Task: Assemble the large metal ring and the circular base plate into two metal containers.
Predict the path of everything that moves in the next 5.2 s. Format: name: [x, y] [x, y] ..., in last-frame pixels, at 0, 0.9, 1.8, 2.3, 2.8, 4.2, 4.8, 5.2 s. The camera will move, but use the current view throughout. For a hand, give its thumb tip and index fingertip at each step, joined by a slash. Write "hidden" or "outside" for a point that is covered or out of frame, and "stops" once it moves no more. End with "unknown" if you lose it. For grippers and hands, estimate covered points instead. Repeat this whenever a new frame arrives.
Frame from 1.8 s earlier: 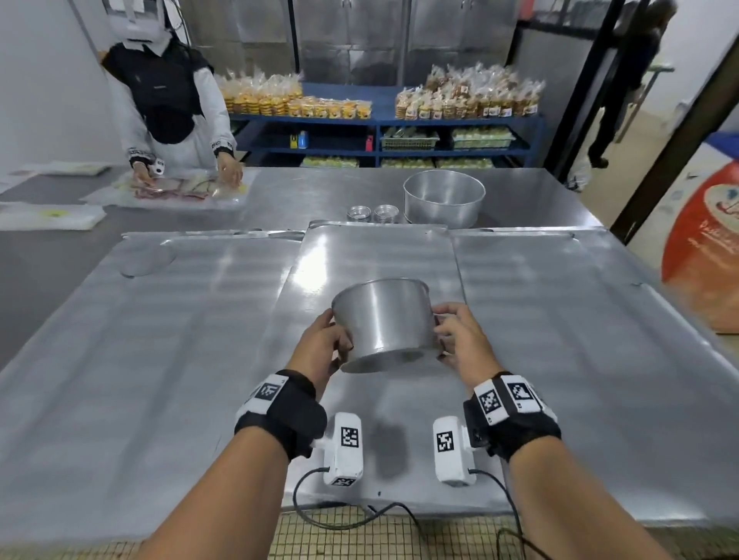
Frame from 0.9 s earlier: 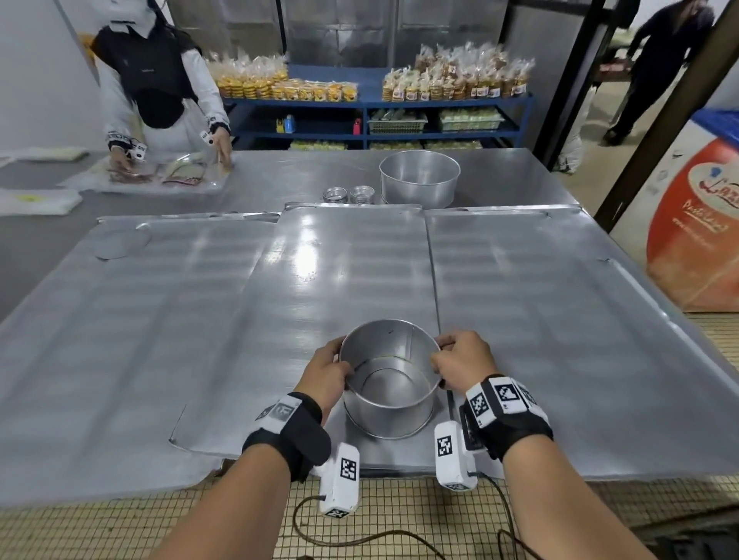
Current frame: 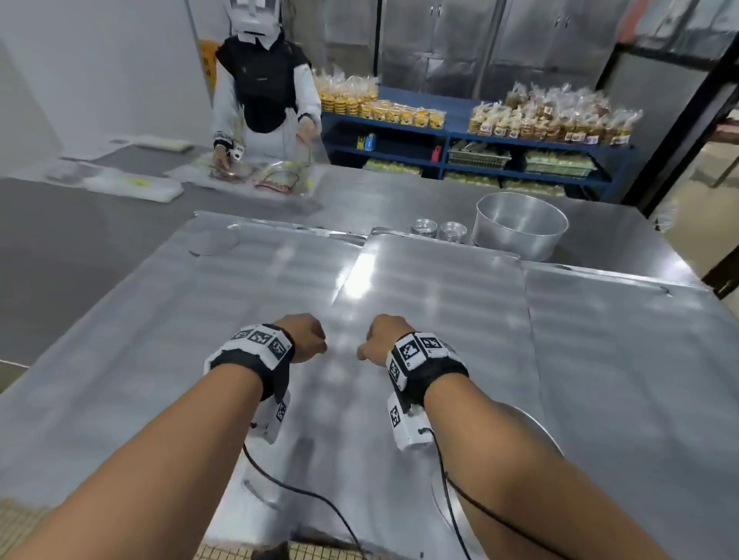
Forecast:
small metal ring pan: [525, 445] [525, 445] [525, 445] [525, 445] [525, 445] [525, 445] [511, 487] [516, 434]
circular metal base plate: [214, 240] [217, 240] [204, 253] [211, 233] [296, 222] [504, 476] [497, 484] [500, 438]
left hand: [326, 346]/[323, 340] [217, 249]/[201, 239] [208, 259]/[190, 256] [212, 234]/[185, 218] [297, 223]/[267, 196] [495, 434]/[494, 435] [462, 411]/[468, 403] [480, 373]/[480, 371]
right hand: [360, 354]/[370, 349] [231, 251]/[246, 248] [218, 263]/[232, 249] [232, 234]/[235, 223] [328, 216]/[325, 204] [531, 463]/[521, 441] [550, 449]/[541, 417] [566, 422]/[556, 410]

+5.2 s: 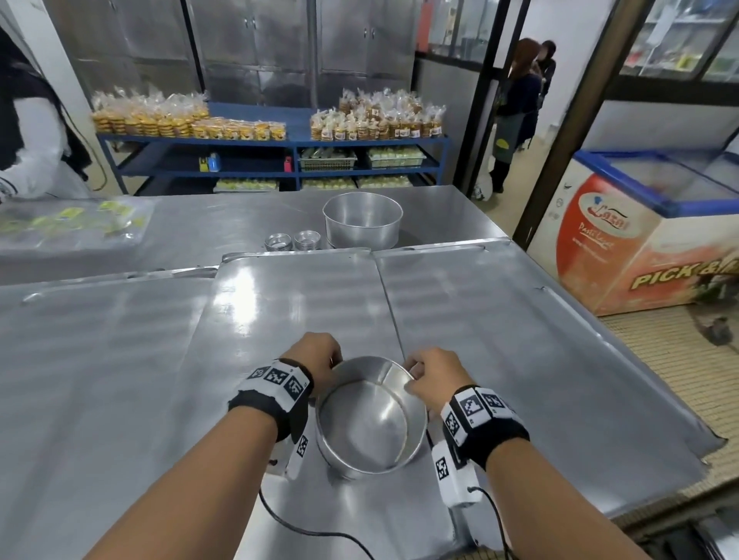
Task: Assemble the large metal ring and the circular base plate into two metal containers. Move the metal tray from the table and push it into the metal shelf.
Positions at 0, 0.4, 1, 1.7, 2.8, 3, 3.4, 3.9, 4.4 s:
small metal ring pan: [371, 417] [386, 341] [435, 266] [435, 209] [429, 219] stops
circular metal base plate: [363, 425] [384, 334] [440, 255] [439, 208] [435, 214] [433, 214] hidden hidden hidden
flat metal baking tray: [306, 335] [306, 335] [306, 335] [306, 335] [306, 335] [306, 335] [306, 335] [306, 335] [307, 374]
left hand: [335, 372]/[337, 370] [346, 314]/[356, 308] [413, 283]/[408, 275] [427, 222]/[424, 221] [425, 227]/[418, 230] [420, 242]/[409, 246] [388, 312]/[376, 312] [328, 434]/[311, 398] [251, 484]/[170, 473]
right hand: [413, 387]/[402, 380] [428, 350]/[421, 326] [463, 285]/[461, 266] [454, 221]/[454, 216] [437, 223]/[443, 230] [433, 241]/[437, 244] [410, 300]/[413, 300] [392, 406]/[396, 400] [390, 447]/[414, 435]

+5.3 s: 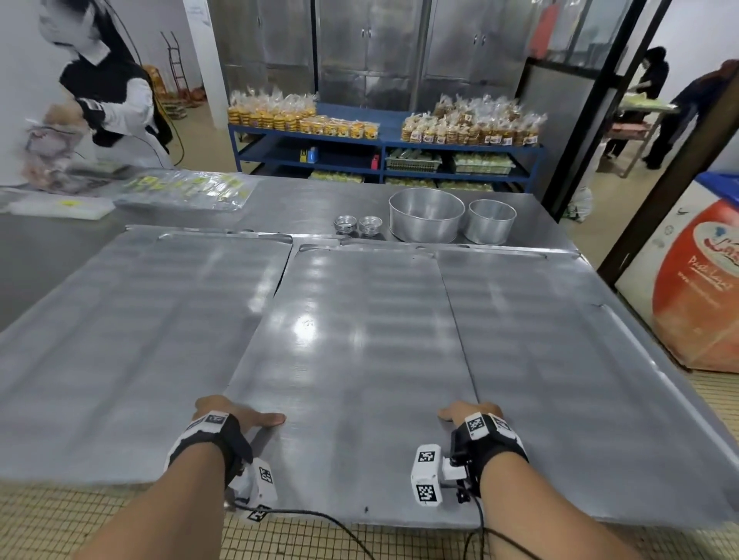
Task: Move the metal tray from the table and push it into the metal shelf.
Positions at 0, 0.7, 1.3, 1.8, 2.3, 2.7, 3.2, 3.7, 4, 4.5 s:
flat metal baking tray: [364, 352] [422, 369] [467, 366] [473, 357] [479, 355] [476, 357] [474, 359] [466, 386] [466, 406] [463, 457]
right hand: [454, 423]/[465, 423] [579, 477]/[597, 481] [648, 465]/[668, 471] [639, 429]/[661, 439] [652, 433]/[662, 440] [640, 428]/[666, 422] [627, 436]/[664, 432] [605, 507]/[649, 521] outside outside

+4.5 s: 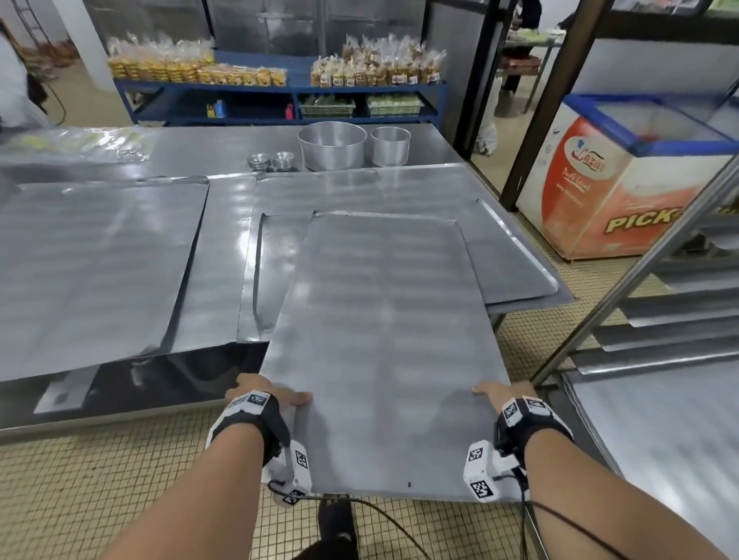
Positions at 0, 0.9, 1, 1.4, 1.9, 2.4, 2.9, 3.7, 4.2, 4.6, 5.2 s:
flat metal baking tray: [387, 335] [383, 328] [382, 327] [383, 342] [382, 338] [349, 358] [367, 444] [482, 471] [493, 475] [499, 468] [563, 474]
left hand: [313, 394]/[250, 392] [307, 332]/[284, 347] [307, 330]/[283, 350] [298, 343]/[276, 357] [305, 306]/[277, 317] [293, 296]/[277, 293] [326, 350]/[310, 343] [426, 367]/[405, 355] [431, 368]/[409, 354] [438, 364]/[417, 348] [483, 370]/[458, 355]
right hand: [468, 393]/[506, 399] [458, 336]/[493, 347] [456, 334]/[494, 348] [465, 357]/[492, 374] [465, 377]/[492, 408] [404, 437]/[424, 486] outside outside outside outside outside

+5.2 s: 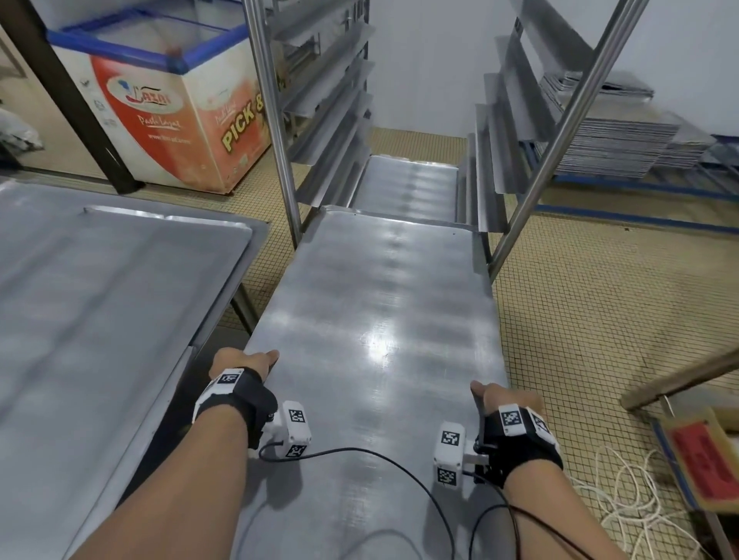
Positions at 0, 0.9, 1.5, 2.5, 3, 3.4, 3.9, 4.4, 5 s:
flat metal baking tray: [387, 346] [386, 262] [401, 224] [390, 221] [388, 217] [393, 202] [403, 176] [408, 162] [409, 162]
left hand: [279, 351]/[249, 363] [314, 277]/[290, 292] [328, 241]/[305, 256] [356, 294]/[337, 265] [348, 336]/[350, 283] [350, 313]/[352, 263] [361, 276]/[362, 234] [368, 256]/[369, 217] [363, 247]/[368, 222]
right hand: [469, 392]/[485, 407] [453, 299]/[477, 312] [461, 259]/[476, 269] [419, 298]/[439, 281] [412, 344]/[420, 296] [415, 323]/[420, 277] [424, 284]/[424, 244] [424, 261]/[427, 225] [428, 256]/[431, 223]

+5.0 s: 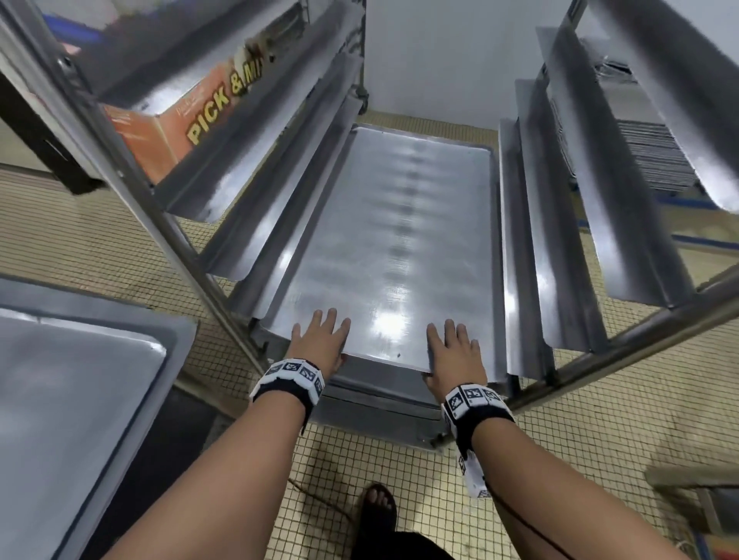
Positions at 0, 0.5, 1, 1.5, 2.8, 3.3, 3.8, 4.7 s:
flat metal baking tray: [404, 237] [276, 351] stops
flat metal baking tray: [52, 416] [52, 416] outside outside outside outside outside [76, 513]
left hand: [335, 358]/[345, 318] [203, 473]/[209, 451] outside outside outside unknown
right hand: [428, 376]/[434, 325] [325, 418]/[342, 403] outside outside outside outside outside outside

